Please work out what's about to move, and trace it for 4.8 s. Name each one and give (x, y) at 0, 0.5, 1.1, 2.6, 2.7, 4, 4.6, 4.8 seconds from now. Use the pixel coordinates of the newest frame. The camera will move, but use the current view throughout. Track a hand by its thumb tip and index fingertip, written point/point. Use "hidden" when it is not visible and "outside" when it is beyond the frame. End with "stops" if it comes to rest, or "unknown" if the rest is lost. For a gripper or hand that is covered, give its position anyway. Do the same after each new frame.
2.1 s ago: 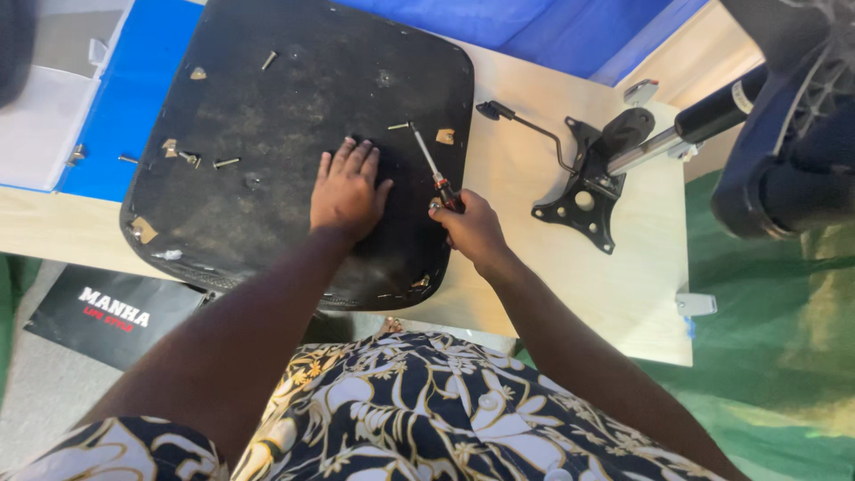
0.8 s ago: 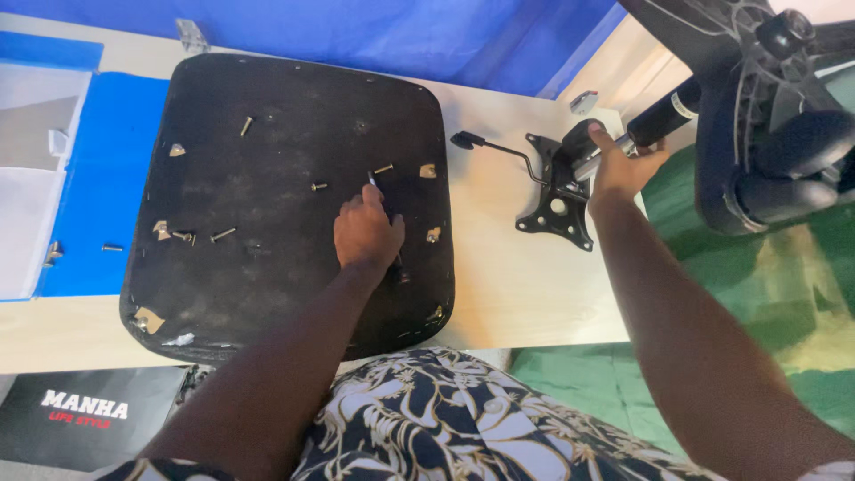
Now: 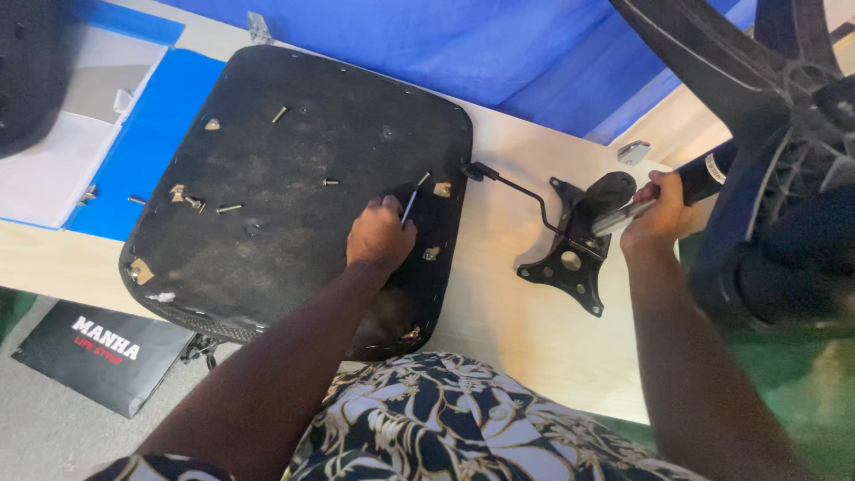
screwdriver with red and black handle: (405, 218) (372, 196) (279, 175) hidden hidden hidden hidden hidden
black wheeled chair base with gas cylinder and mounting plate: (697, 178) (689, 133) (531, 65) (430, 48) (414, 46) (398, 19) (389, 20) (394, 31)
left hand: (409, 225)/(395, 213) (372, 202)/(366, 202) (296, 174)/(292, 178) (395, 95)/(375, 78) (397, 81)/(382, 64) outside outside outside
right hand: (658, 174)/(662, 184) (642, 138)/(660, 138) (500, 79)/(512, 85) (426, 64)/(407, 63) (429, 60)/(404, 56) (360, 232)/(353, 189) (400, 247)/(389, 230) (403, 228)/(397, 220)

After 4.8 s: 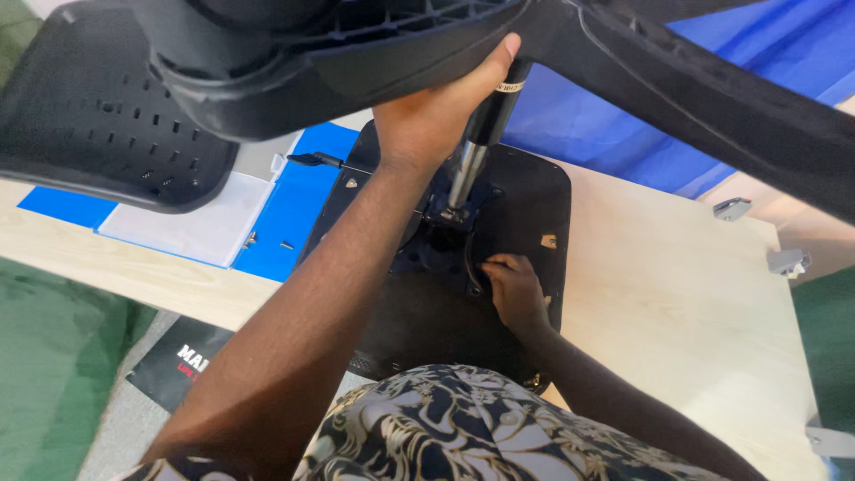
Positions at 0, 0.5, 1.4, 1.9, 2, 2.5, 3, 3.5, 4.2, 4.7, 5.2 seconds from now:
screwdriver with red and black handle: hidden (378, 42) (446, 252) (509, 257) (502, 259) (502, 260) (498, 255) (497, 255) (506, 256) stops
black wheeled chair base with gas cylinder and mounting plate: (500, 104) (492, 103) (487, 122) (485, 118) (489, 121) (502, 126) (501, 125) (500, 126) (499, 124) (487, 134) (489, 137)
left hand: (510, 55)/(499, 57) (501, 121)/(474, 94) (447, 239)/(454, 252) (424, 247)/(413, 226) (423, 244)/(416, 227) (415, 243)/(416, 240) (414, 244)/(415, 240) (413, 245)/(414, 241) (381, 256)/(390, 243) (381, 252)/(390, 244) (376, 249)/(387, 243)
right hand: (492, 273)/(486, 266) (483, 249)/(485, 233) (453, 276)/(443, 270) (484, 277)/(491, 275) (479, 272)/(489, 265) (487, 285)/(488, 280) (485, 279)/(488, 275) (483, 278)/(488, 273) (493, 281)/(491, 277) stops

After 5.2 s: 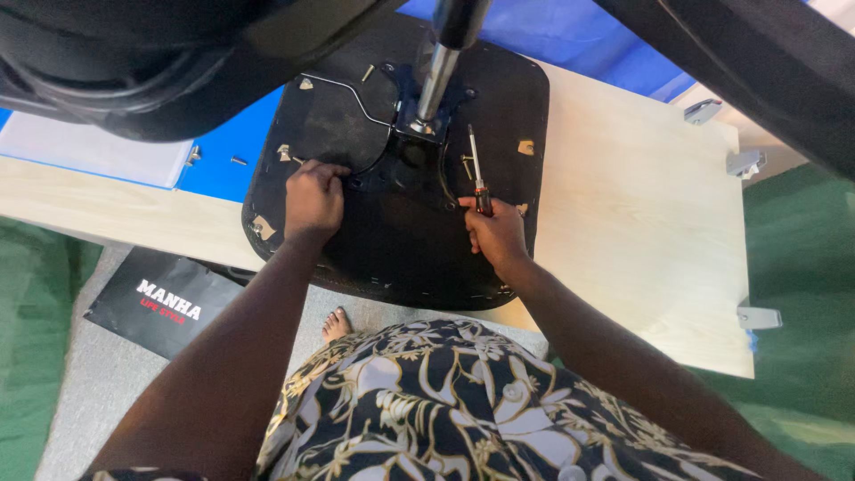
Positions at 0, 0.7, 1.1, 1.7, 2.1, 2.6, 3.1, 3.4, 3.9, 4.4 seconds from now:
screwdriver with red and black handle: (480, 184) (482, 184) (481, 184) (469, 190) (484, 152) (490, 149) (471, 168) (452, 172) (457, 170) (479, 168)
black wheeled chair base with gas cylinder and mounting plate: (460, 20) (461, 19) (454, 14) (460, 13) outside stops
long metal screw: (466, 168) (466, 168) (466, 168) (466, 175) (466, 179) (466, 184) (446, 199) (436, 199) (431, 206) (429, 207)
left hand: (334, 177)/(346, 169) (338, 185)/(348, 178) (353, 197)/(345, 177) (354, 191)/(346, 172) (357, 202)/(348, 183) (355, 206)/(346, 187) (404, 210)/(396, 193) (431, 212)/(427, 195) (428, 211)/(425, 203) (432, 214)/(428, 207)
right hand: (469, 217)/(461, 205) (464, 215)/(462, 208) (462, 221)/(460, 204) (456, 223)/(457, 213) (462, 180)/(482, 188) (463, 179)/(475, 181) (444, 201)/(455, 194) (437, 198)/(446, 191) (431, 204)/(450, 203) (454, 215)/(471, 201)

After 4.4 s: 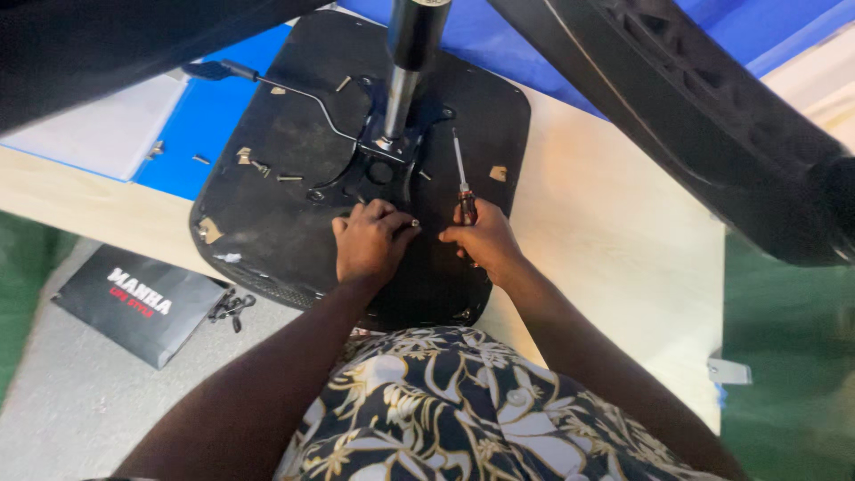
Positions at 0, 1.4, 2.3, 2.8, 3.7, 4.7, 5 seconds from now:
screwdriver with red and black handle: (464, 188) (455, 199) (451, 202) (450, 197) (442, 195) stops
right hand: (438, 233)/(454, 219) (454, 193)/(473, 153) (460, 179)/(459, 147) (469, 184)/(465, 151) (471, 177)/(461, 141) (475, 180)/(466, 146) (465, 171)/(462, 142)

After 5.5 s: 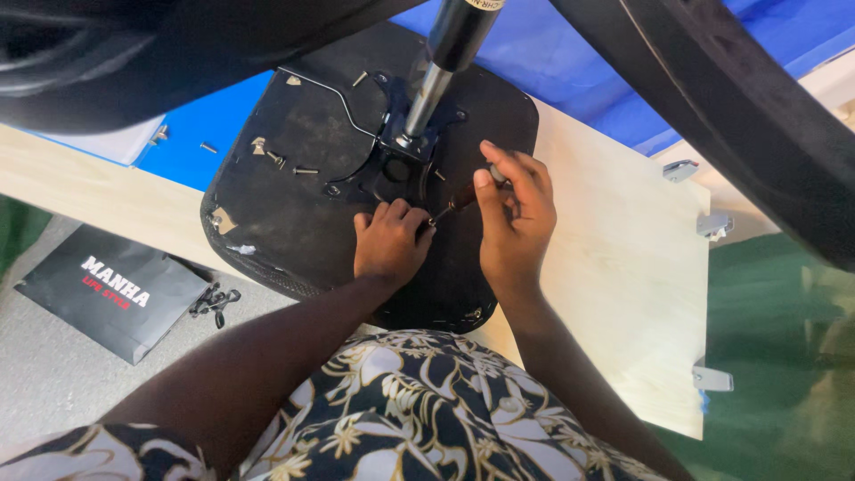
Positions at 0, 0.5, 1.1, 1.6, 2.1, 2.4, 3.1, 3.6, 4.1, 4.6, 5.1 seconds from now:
screwdriver with red and black handle: (461, 202) (463, 195) (470, 191) (474, 189) (473, 190) (471, 189) (468, 197) (476, 194) stops
right hand: (481, 177)/(486, 148) (486, 167)/(489, 138) (504, 170)/(497, 139) (509, 170)/(505, 134) (506, 171)/(498, 137) (504, 165)/(497, 134) (490, 174)/(494, 149) (501, 166)/(501, 136) (508, 169)/(502, 138) stops

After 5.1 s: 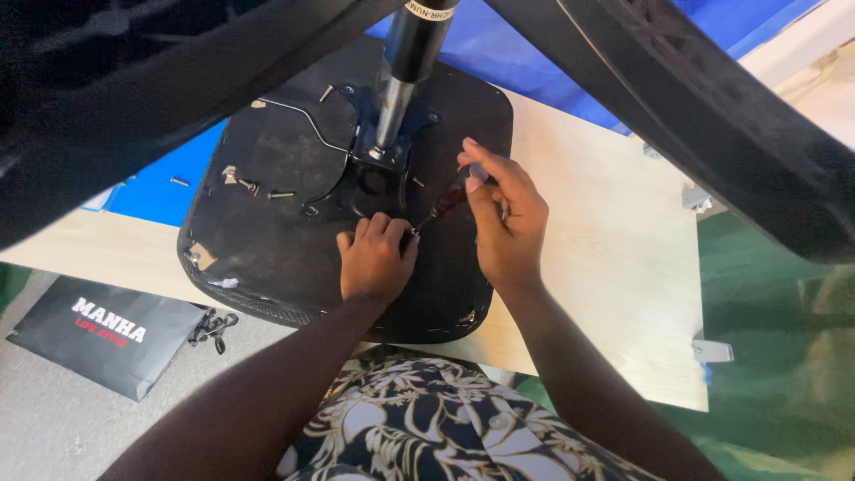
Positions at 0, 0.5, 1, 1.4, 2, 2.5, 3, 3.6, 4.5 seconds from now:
screwdriver with red and black handle: (446, 203) (448, 207) (438, 210) (432, 212) (438, 212) (441, 213) (441, 213) (441, 217) (434, 218)
right hand: (475, 183)/(470, 149) (465, 185)/(462, 157) (452, 188)/(453, 158) (442, 187)/(443, 157) (459, 191)/(453, 162) (474, 198)/(462, 167) (472, 195)/(464, 164) (456, 191)/(456, 164) (452, 197)/(451, 165)

